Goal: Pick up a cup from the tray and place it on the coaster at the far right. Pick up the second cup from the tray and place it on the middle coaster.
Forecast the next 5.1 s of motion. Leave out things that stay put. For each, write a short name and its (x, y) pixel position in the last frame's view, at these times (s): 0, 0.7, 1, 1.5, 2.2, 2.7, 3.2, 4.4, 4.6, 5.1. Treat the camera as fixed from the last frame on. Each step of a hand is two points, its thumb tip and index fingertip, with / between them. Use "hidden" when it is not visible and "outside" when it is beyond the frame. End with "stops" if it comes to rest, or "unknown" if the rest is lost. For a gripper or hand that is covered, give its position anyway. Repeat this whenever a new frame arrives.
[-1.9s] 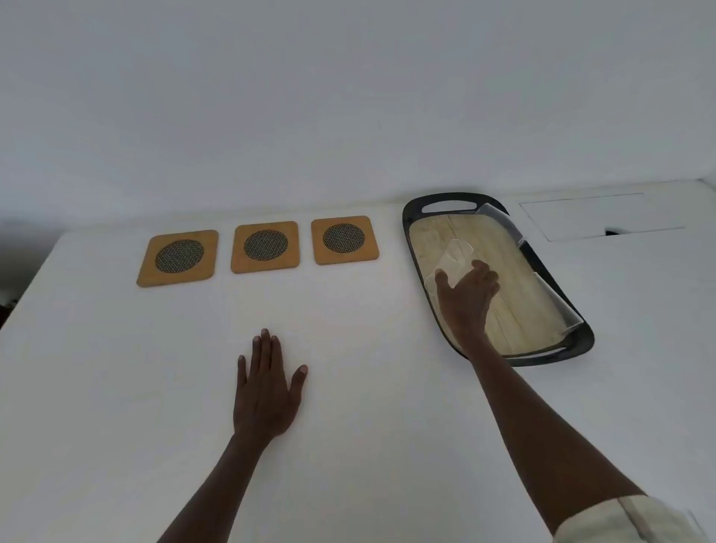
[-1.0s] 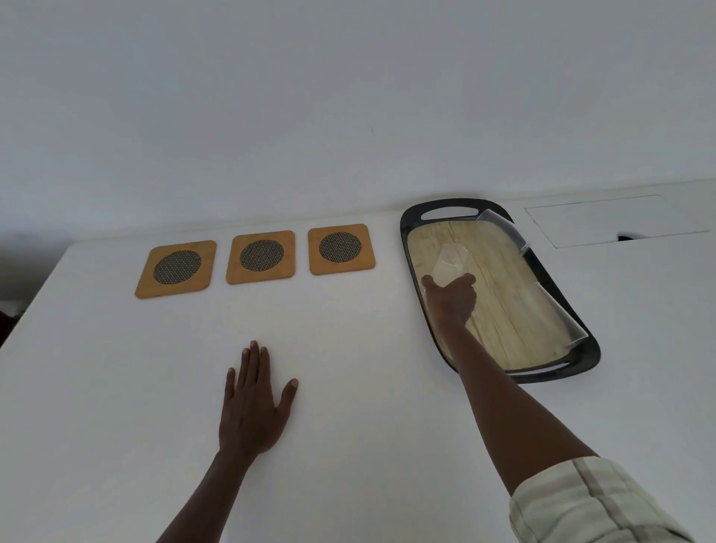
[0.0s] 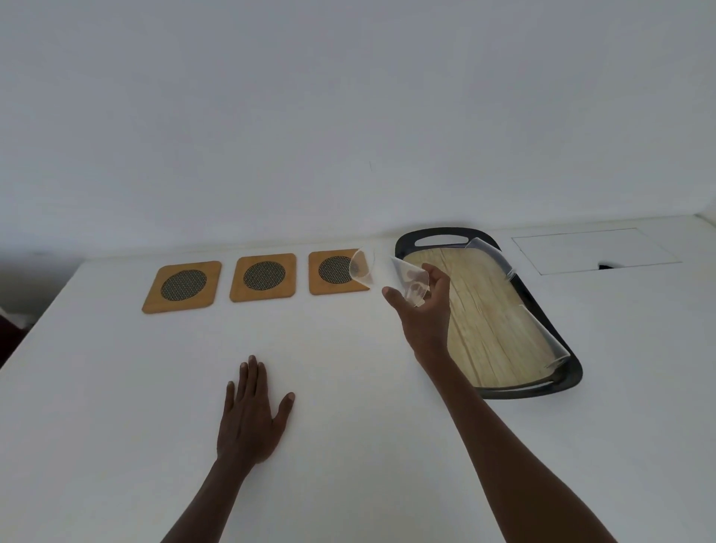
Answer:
clear plastic cup: (389, 275) (388, 270) (368, 253) (344, 246) (335, 248) stops
clear plastic cup: (540, 339) (540, 339) (540, 339) (540, 339) (540, 339) (540, 339) (540, 339) (540, 339) (528, 330) (508, 292)
left hand: (287, 395)/(255, 362) (302, 363)/(275, 337) (304, 361)/(275, 336) (305, 361)/(276, 336) (305, 361)/(276, 334) (306, 357)/(279, 330) (317, 362)/(289, 335) (394, 379)/(366, 344) stops
right hand: (386, 289)/(422, 268) (380, 280)/(411, 250) (358, 261)/(385, 230) (331, 247)/(357, 228) (321, 249)/(346, 229) (355, 243)/(379, 233) (415, 292)/(425, 279) (528, 366)/(547, 330) (516, 355)/(542, 325) (494, 309)/(523, 285)

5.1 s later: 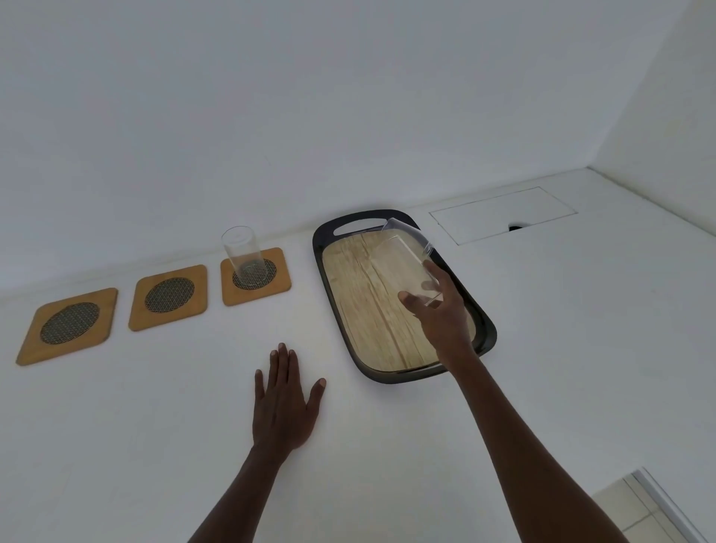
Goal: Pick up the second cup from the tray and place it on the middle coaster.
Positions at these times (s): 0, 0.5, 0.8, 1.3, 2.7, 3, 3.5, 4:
clear plastic cup: (409, 272) (367, 283) (360, 287) (351, 286) (149, 291) (134, 273) (143, 274) (145, 274)
left hand: (318, 379)/(287, 349) (318, 379)/(287, 348) (319, 378)/(287, 348) (316, 379)/(284, 348) (117, 397)/(83, 381) stops
right hand: (400, 291)/(426, 261) (378, 300)/(396, 276) (374, 293)/(392, 266) (365, 288)/(375, 269) (136, 299)/(176, 266) (114, 283)/(158, 245) (120, 278)/(156, 244) (123, 278)/(157, 246)

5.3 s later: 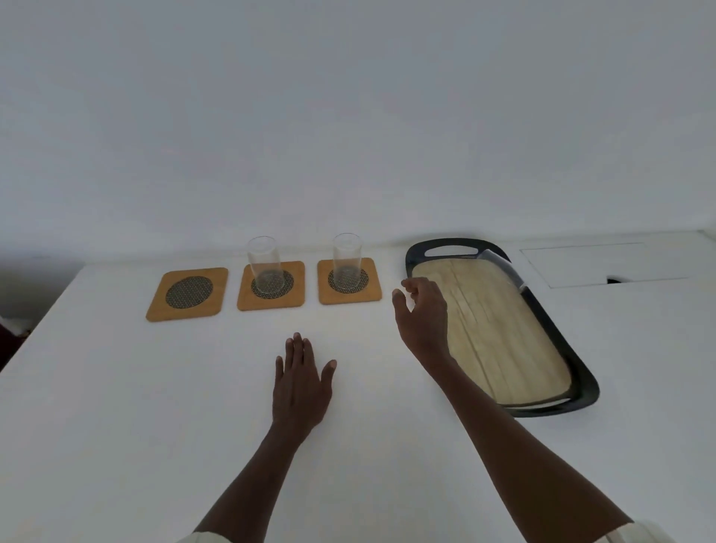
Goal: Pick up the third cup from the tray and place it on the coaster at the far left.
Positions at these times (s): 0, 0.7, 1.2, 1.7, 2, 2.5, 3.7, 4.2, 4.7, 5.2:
clear plastic cup: (500, 272) (500, 272) (500, 272) (496, 268) (496, 268) (473, 273) (408, 282) (318, 291) (260, 296) (204, 290)
left hand: (329, 361)/(301, 337) (394, 357)/(363, 332) (395, 355)/(364, 331) (394, 356)/(364, 332) (395, 356)/(364, 332) (393, 356)/(364, 332) (326, 358)/(296, 333) (222, 370)/(190, 348) (173, 364)/(142, 347) (172, 362)/(142, 346)
right hand: (398, 292)/(404, 285) (497, 293)/(506, 285) (495, 288)/(523, 265) (494, 295)/(509, 270) (492, 283)/(511, 267) (476, 279)/(499, 266) (407, 292)/(436, 269) (311, 302)/(343, 274) (247, 308)/(284, 278) (182, 299)/(220, 267)

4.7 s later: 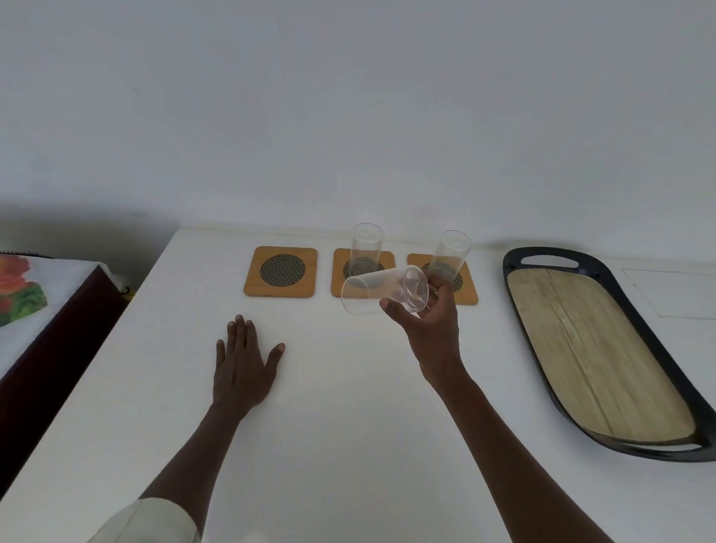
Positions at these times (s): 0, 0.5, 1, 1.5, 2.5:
clear plastic cup: (384, 291) (320, 275) (284, 246) (276, 249) (272, 248)
right hand: (382, 304)/(417, 276) (314, 285)/(350, 256) (275, 254)/(304, 223) (266, 253)/(290, 223) (256, 252)/(294, 220)

